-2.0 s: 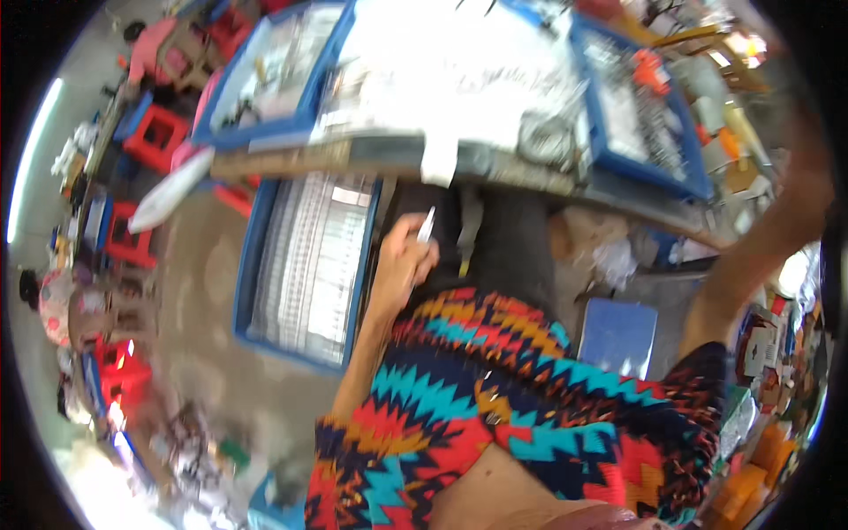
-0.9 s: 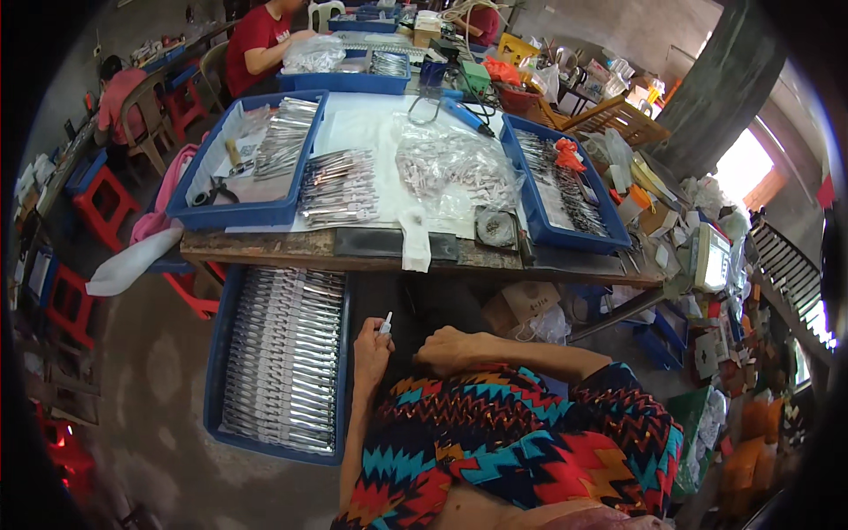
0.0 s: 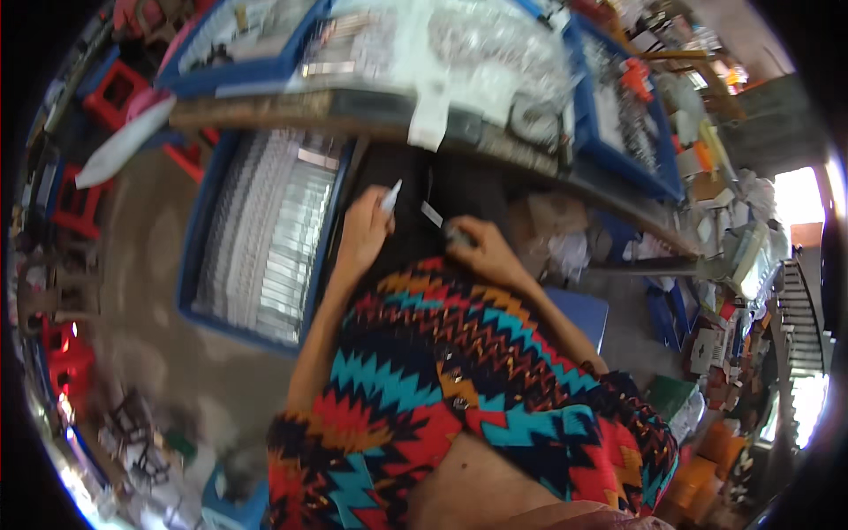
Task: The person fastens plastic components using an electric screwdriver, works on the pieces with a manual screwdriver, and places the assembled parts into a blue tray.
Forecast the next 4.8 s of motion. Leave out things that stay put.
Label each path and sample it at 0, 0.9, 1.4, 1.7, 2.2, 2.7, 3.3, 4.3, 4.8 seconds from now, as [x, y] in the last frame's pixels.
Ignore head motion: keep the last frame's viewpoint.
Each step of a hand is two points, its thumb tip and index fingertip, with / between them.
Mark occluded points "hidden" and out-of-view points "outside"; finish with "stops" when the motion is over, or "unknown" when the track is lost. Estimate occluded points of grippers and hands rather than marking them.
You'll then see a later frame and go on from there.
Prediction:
metal drawing compass with white plastic head: [388, 201] [384, 207] [387, 207] [392, 209] [398, 223] [390, 230] [386, 225] stops
grey-handled manual screwdriver: [452, 232] [421, 233] [424, 231] [426, 234] [424, 242] [420, 251] [421, 248] stops
left hand: [385, 209]/[391, 205] [382, 214]/[383, 207] [384, 214]/[384, 209] [388, 217]/[386, 210] [395, 231]/[389, 231] [391, 236]/[385, 232] [388, 231]/[383, 227] [388, 225]/[381, 220] [387, 223]/[381, 219]
right hand: [452, 250]/[449, 229] [424, 246]/[421, 230] [425, 243]/[423, 232] [428, 245]/[422, 225] [435, 265]/[421, 234] [419, 258]/[411, 243] [418, 256]/[413, 238] stops

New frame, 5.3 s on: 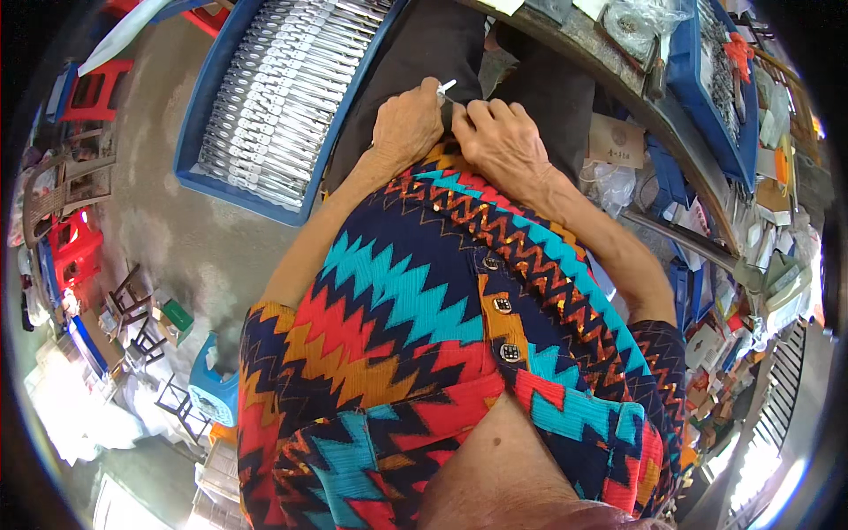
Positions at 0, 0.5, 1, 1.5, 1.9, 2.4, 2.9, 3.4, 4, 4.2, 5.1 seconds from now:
metal drawing compass with white plastic head: [441, 90] [440, 91] [433, 91] [444, 89] [442, 92] [439, 92] [433, 80] [437, 75] [459, 73] [452, 74] [441, 81]
grey-handled manual screwdriver: [466, 114] [463, 112] [471, 133] [476, 121] [470, 122] [475, 134] [482, 111] [502, 74] [502, 78] [496, 77] [485, 85]
left hand: [440, 96]/[431, 93] [439, 95]/[433, 92] [435, 95]/[430, 93] [439, 98]/[435, 93] [439, 102]/[433, 97] [434, 100]/[433, 94] [429, 85]/[434, 77] [447, 59]/[458, 50] [457, 64]/[460, 54] [451, 79]/[444, 84] [446, 87]/[435, 91]
right hand: [473, 137]/[468, 114] [466, 137]/[465, 117] [457, 119]/[453, 108] [469, 127]/[463, 109] [463, 129]/[459, 114] [462, 116]/[456, 113] [475, 122]/[466, 111] [471, 86]/[481, 77] [468, 85]/[481, 71] [466, 83]/[480, 70] [463, 91]/[474, 75]

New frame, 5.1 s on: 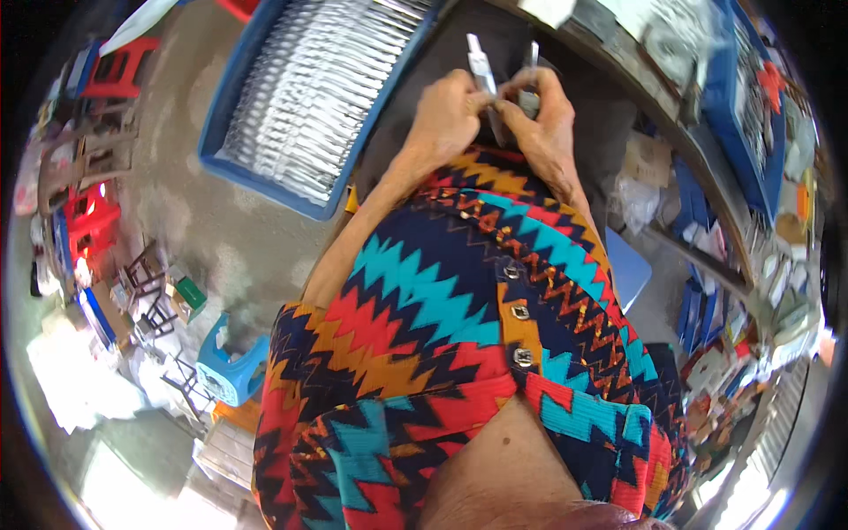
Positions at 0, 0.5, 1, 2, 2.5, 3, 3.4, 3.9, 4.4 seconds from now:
metal drawing compass with white plastic head: [485, 87] [479, 74] [254, 101] [273, 151] [280, 164] hidden hidden hidden hidden
grey-handled manual screwdriver: [529, 97] [539, 97] [529, 113] [524, 120] [519, 118] [516, 122] [522, 125] [518, 128] [516, 124]
left hand: [489, 94]/[478, 96] [477, 55]/[468, 53] [224, 94]/[229, 97] [261, 133]/[258, 135] [261, 141]/[255, 143] [254, 140]/[248, 137] outside unknown
right hand: [507, 100]/[519, 86] [507, 102]/[513, 93] [507, 118]/[508, 117] [505, 127]/[505, 124] [501, 127]/[501, 122] [500, 134]/[499, 124] [511, 140]/[504, 114] [507, 136]/[501, 122] [507, 133]/[499, 118]

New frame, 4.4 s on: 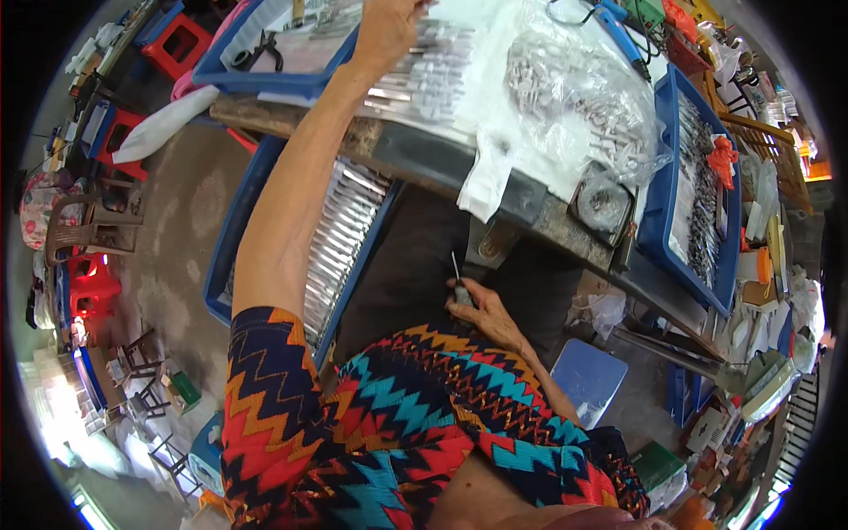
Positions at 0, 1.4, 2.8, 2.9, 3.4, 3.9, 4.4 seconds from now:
grey-handled manual screwdriver: [461, 293] [451, 313] [441, 309] [446, 316] [452, 316] [447, 319] [446, 311]
metal drawing compass with white plastic head: [424, 8] [411, 276] [414, 271] [413, 269] [426, 280] [422, 282] [417, 275]
left hand: [425, 7]/outside [415, 283]/[413, 273] [414, 276]/[407, 268] [414, 275]/[407, 266] [425, 285]/[419, 276] [422, 287]/[415, 278] [421, 281]/[413, 272]
right hand: [453, 305]/[448, 286] [447, 326]/[445, 304] [437, 315]/[433, 300] [437, 309]/[431, 298] [451, 332]/[450, 313] [441, 325]/[439, 307] [445, 318]/[441, 305]

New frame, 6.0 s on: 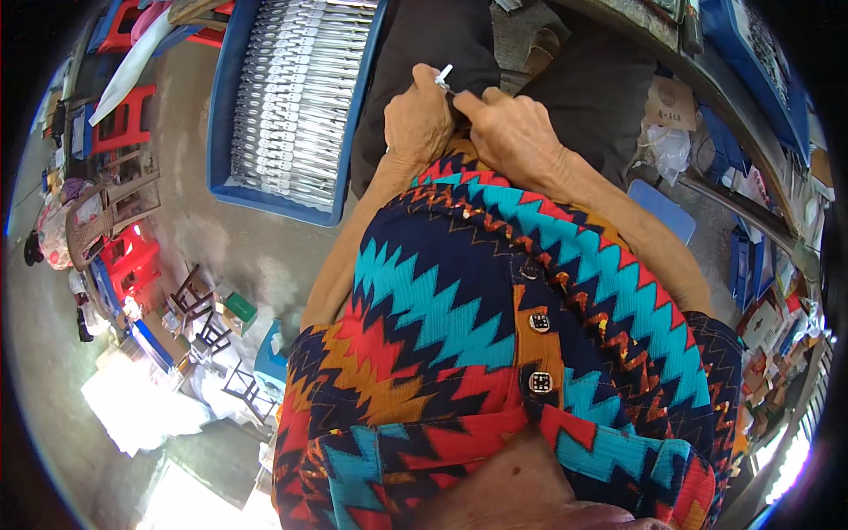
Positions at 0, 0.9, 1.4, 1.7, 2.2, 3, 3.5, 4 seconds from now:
grey-handled manual screwdriver: [464, 102] [472, 101] [485, 119] [492, 115] [506, 115] [491, 53] [491, 55] [498, 50]
metal drawing compass with white plastic head: [441, 78] [448, 78] [442, 76] [443, 72] [452, 68] [450, 56] [455, 60] [462, 54]
left hand: [443, 88]/[429, 78] [443, 86]/[433, 73] [444, 85]/[432, 74] [444, 82]/[433, 71] [448, 74]/[435, 64] [442, 40]/[439, 18] [448, 68]/[427, 37] [451, 61]/[413, 27]
right hand: [475, 130]/[464, 97] [477, 120]/[473, 103] [469, 105]/[463, 101] [476, 96]/[466, 95] [496, 101]/[481, 96] [461, 77]/[471, 62] [465, 75]/[471, 53] [472, 68]/[474, 49]

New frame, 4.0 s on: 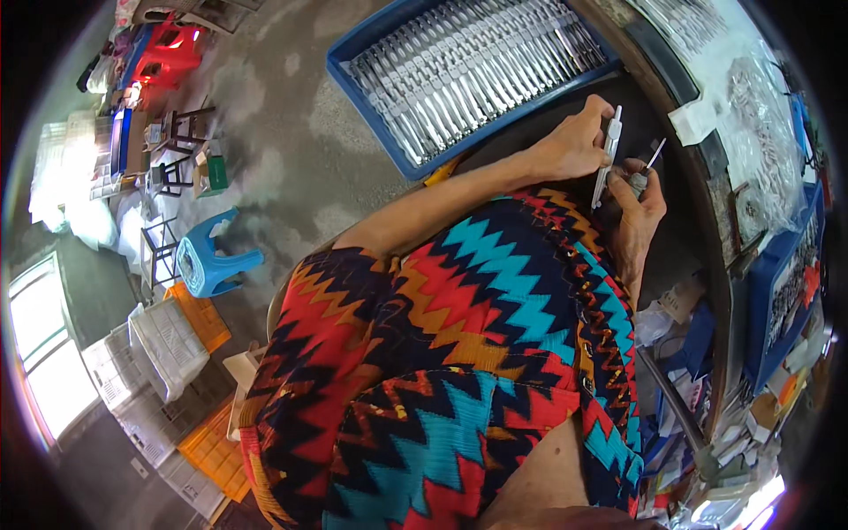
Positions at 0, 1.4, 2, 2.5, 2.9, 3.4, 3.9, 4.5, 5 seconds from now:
grey-handled manual screwdriver: [639, 180] [613, 188] stops
metal drawing compass with white plastic head: [607, 156] [379, 81] [382, 82] stops
left hand: [605, 157]/[604, 115] [369, 74]/[372, 76] [374, 76]/[380, 75] [379, 72]/[389, 59] [376, 67]/[373, 45] [372, 65]/[350, 59] [373, 66]/[359, 62] [376, 61]/[369, 71] [373, 69]/[371, 78]
right hand: [616, 175]/[624, 165] [593, 190]/[595, 180] stops

